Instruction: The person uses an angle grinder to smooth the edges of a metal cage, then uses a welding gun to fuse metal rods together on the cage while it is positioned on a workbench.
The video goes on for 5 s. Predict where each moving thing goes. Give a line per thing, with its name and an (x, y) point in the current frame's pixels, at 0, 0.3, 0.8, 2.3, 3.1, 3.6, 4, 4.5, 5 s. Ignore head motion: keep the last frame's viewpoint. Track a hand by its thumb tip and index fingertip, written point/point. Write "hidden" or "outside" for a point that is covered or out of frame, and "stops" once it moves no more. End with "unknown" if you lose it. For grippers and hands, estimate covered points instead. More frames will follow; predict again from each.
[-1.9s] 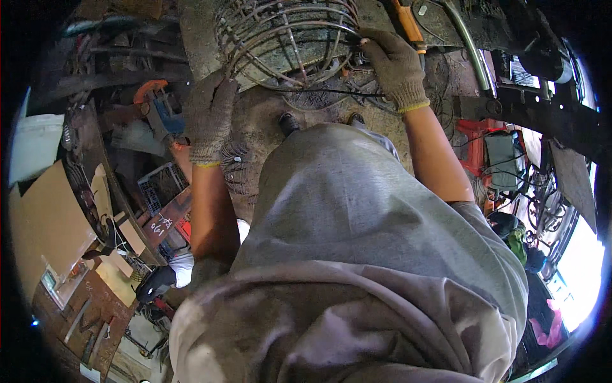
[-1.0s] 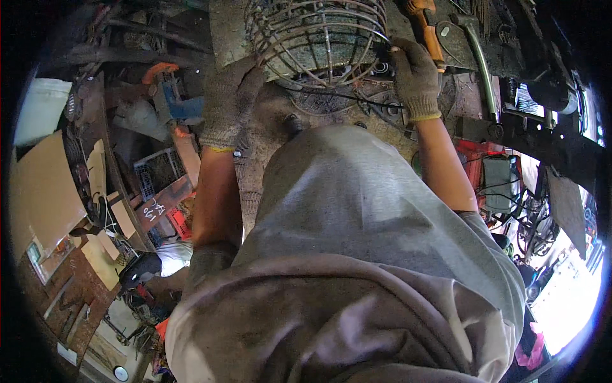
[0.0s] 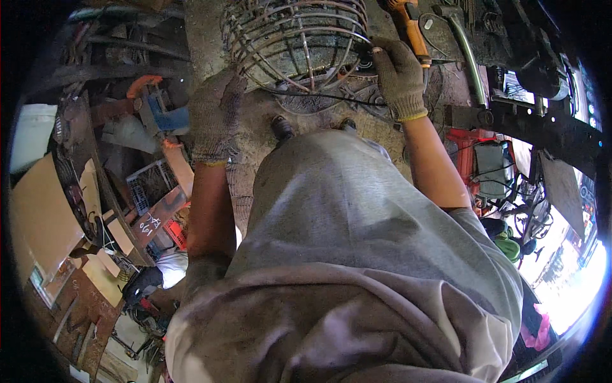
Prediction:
curved metal rod: (301, 30) (300, 32) (301, 33) (306, 35) (272, 47) (277, 48) (288, 51) stops
left hand: (240, 85)/(234, 69) (239, 85)/(230, 73) (237, 82)/(232, 70) (239, 78)/(234, 69) (207, 97)/(214, 88) (220, 91)/(215, 76) (221, 91)/(221, 82) (235, 91)/(227, 79) (227, 89)/(220, 79)
right hand: (376, 50)/(373, 42) (375, 50)/(373, 43) (376, 51)/(373, 44) (382, 47)/(381, 36) (486, 80)/(475, 77) (510, 109)/(505, 108) (506, 73)/(496, 73) (480, 63)/(485, 59) (456, 78)/(456, 72)

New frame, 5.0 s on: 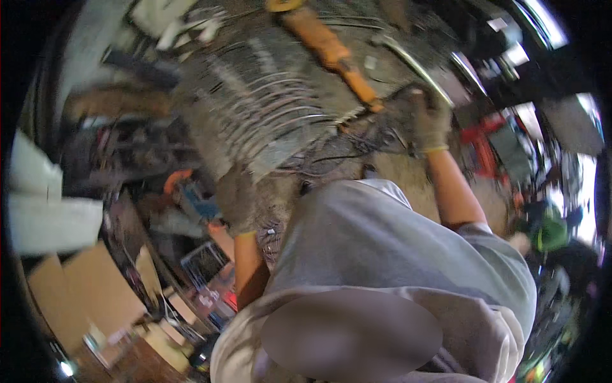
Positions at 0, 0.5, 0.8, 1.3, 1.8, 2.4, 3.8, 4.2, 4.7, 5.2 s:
curved metal rod: (277, 127) (248, 125) (236, 123) (238, 120) hidden hidden (250, 115) (250, 116) hidden hidden
welding gun with black cable: (388, 148) (388, 148) (388, 148) (388, 148) (388, 148) (368, 145) (552, 137) (516, 120) (498, 97) (496, 55)
left hand: (242, 174)/(236, 167) (222, 176)/(212, 167) (224, 177)/(211, 165) (218, 176)/(205, 168) (196, 184)/(187, 187) (183, 189)/(170, 183) (221, 152)/(209, 146) (233, 143)/(220, 135) (222, 163)/(210, 153) (235, 173)/(223, 165)
right hand: (414, 93)/(413, 87) (403, 213)/(404, 219) (410, 198)/(409, 201) (406, 226)/(407, 228) (383, 178)/(384, 179) (373, 155)/(374, 152) (526, 160)/(536, 154) (500, 144)/(501, 124) (498, 116)/(478, 111) (501, 77)/(483, 72)

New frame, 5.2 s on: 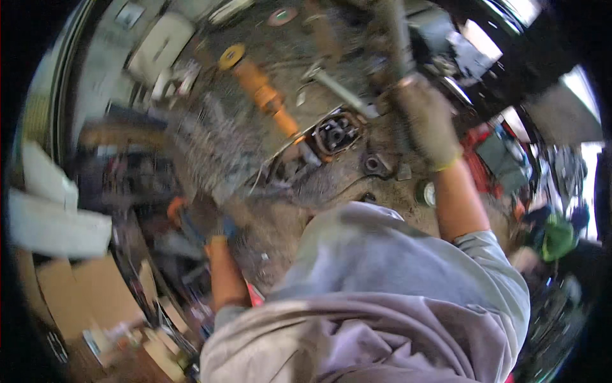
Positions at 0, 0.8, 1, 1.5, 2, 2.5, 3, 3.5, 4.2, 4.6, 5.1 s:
welding gun with black cable: (402, 57) (264, 111) (266, 115) (278, 121) (271, 136) (291, 126) (289, 131) (260, 144) (253, 151) stops
left hand: (210, 201)/(202, 194) (223, 197)/(215, 191) (223, 198)/(215, 190) (213, 200)/(208, 193) (223, 202)/(221, 195) (219, 198)/(213, 193) (217, 197)/(212, 192) (214, 206)/(212, 195) (214, 209)/(213, 198) (219, 203)/(216, 196) (214, 208)/(212, 199)
right hand: (393, 80)/(389, 82) (279, 136)/(285, 130) (284, 139)/(289, 129) (301, 145)/(307, 133) (293, 163)/(300, 143) (306, 149)/(315, 131) (308, 158)/(319, 138) (289, 169)/(293, 137) (288, 174)/(284, 142) stops

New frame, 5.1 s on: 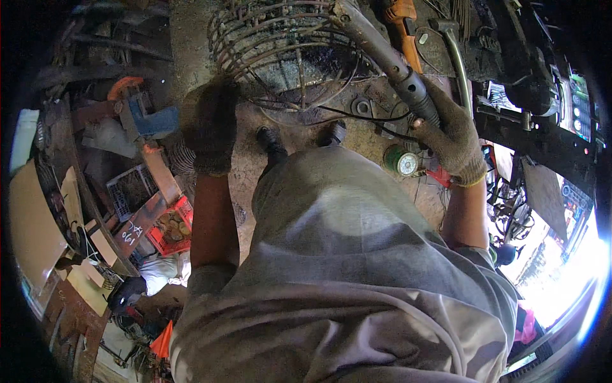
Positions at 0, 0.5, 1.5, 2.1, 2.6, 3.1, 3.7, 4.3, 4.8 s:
left hand: (218, 102)/(219, 86) (227, 99)/(224, 83) (229, 95)/(223, 81) (226, 97)/(220, 84) (225, 92)/(221, 79) (216, 96)/(220, 82) (228, 88)/(223, 76) (233, 87)/(229, 73) (224, 95)/(217, 87)
right hand: (414, 124)/(418, 79) (412, 124)/(415, 77) (413, 119)/(416, 76) (424, 117)/(425, 88) (419, 118)/(419, 74) (414, 116)/(416, 72) (417, 109)/(414, 81) (423, 112)/(420, 64) (417, 110)/(414, 71)

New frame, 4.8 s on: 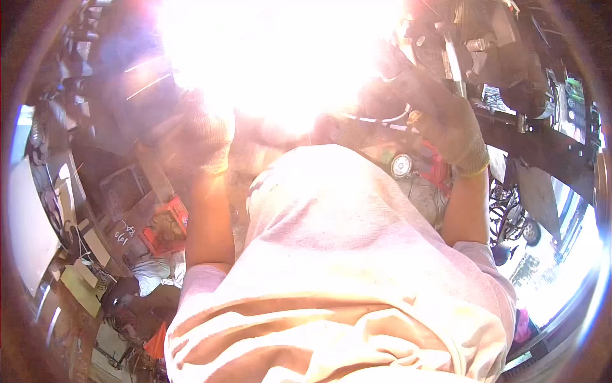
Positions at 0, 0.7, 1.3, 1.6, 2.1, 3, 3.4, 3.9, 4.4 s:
left hand: (217, 97)/(210, 88) (241, 89)/(236, 77) (233, 84)/(230, 76) (228, 96)/(225, 90) (238, 86)/(230, 80) (198, 95)/(208, 80) (227, 94)/(216, 78) (236, 80)/(230, 67) (230, 85)/(226, 76)
right hand: (413, 115)/(411, 76) (419, 116)/(422, 86) (420, 111)/(418, 65) (414, 113)/(409, 76) (415, 106)/(413, 78) (414, 109)/(413, 60) (415, 106)/(409, 69) (420, 103)/(418, 75) (412, 112)/(410, 67)

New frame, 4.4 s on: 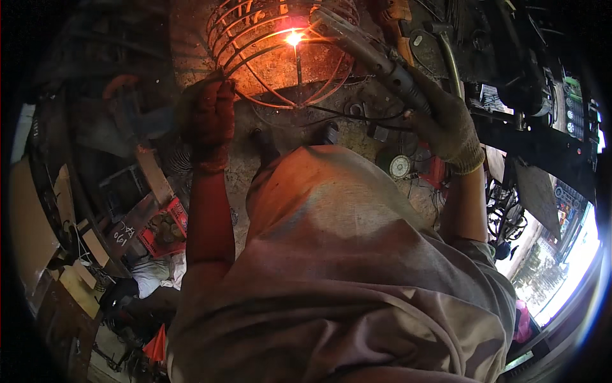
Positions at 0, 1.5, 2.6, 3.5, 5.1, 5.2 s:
curved metal rod: (290, 42) (251, 49) (275, 40) (289, 45) stops
welding gun with black cable: (377, 61) (522, 124) (518, 118) (514, 121) stops
left hand: (227, 90)/(223, 81) (219, 83)/(215, 70) (223, 80)/(218, 75) (225, 93)/(218, 84) stops
right hand: (411, 117)/(409, 71) (486, 128)/(489, 116) (509, 111)/(516, 119) (363, 67)/(363, 56) stops

